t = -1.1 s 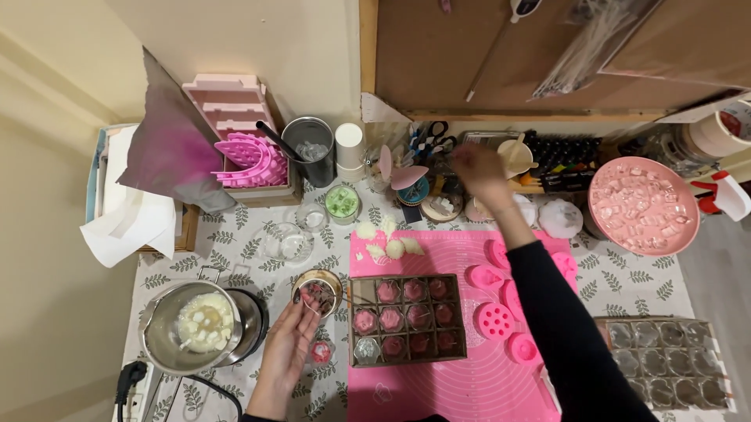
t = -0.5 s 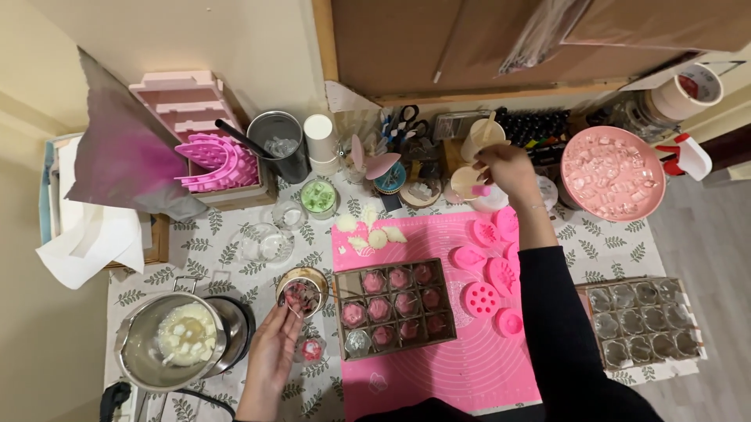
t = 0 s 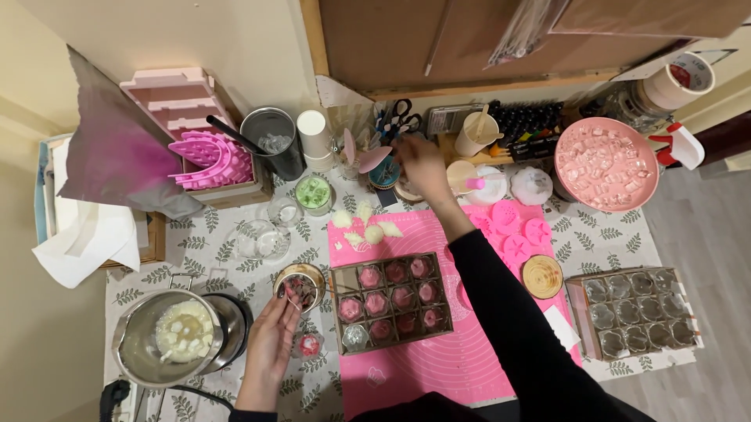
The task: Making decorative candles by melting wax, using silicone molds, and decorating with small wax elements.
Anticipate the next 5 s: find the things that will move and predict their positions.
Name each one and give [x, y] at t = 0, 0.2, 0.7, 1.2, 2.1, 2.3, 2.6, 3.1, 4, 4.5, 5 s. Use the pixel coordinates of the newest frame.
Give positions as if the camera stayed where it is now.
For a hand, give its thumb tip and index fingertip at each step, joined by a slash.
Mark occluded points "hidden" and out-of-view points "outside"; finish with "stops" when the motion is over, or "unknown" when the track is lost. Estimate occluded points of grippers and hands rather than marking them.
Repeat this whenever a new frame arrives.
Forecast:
blue-handled craft knife: hidden hidden [400, 119] [391, 257] [305, 317] [315, 316] [304, 329] [307, 329] [304, 319] [305, 312] [308, 307]
left hand: [280, 301]/[287, 293] [279, 301]/[286, 293] [281, 305]/[286, 296] [278, 307]/[283, 289] [278, 318]/[285, 302] [278, 315]/[287, 302] [279, 315]/[285, 296] [282, 316]/[287, 298] [280, 315]/[285, 298] [281, 306]/[291, 293] [287, 306]/[293, 291]
right hand: [397, 149]/[393, 145] [394, 131]/[394, 118] [420, 118]/[421, 107] [414, 295]/[400, 264] [314, 327]/[305, 309] [311, 325]/[307, 305] [301, 335]/[281, 304] [302, 333]/[280, 304] [303, 327]/[285, 298] [305, 317]/[285, 294] [306, 316]/[292, 293]

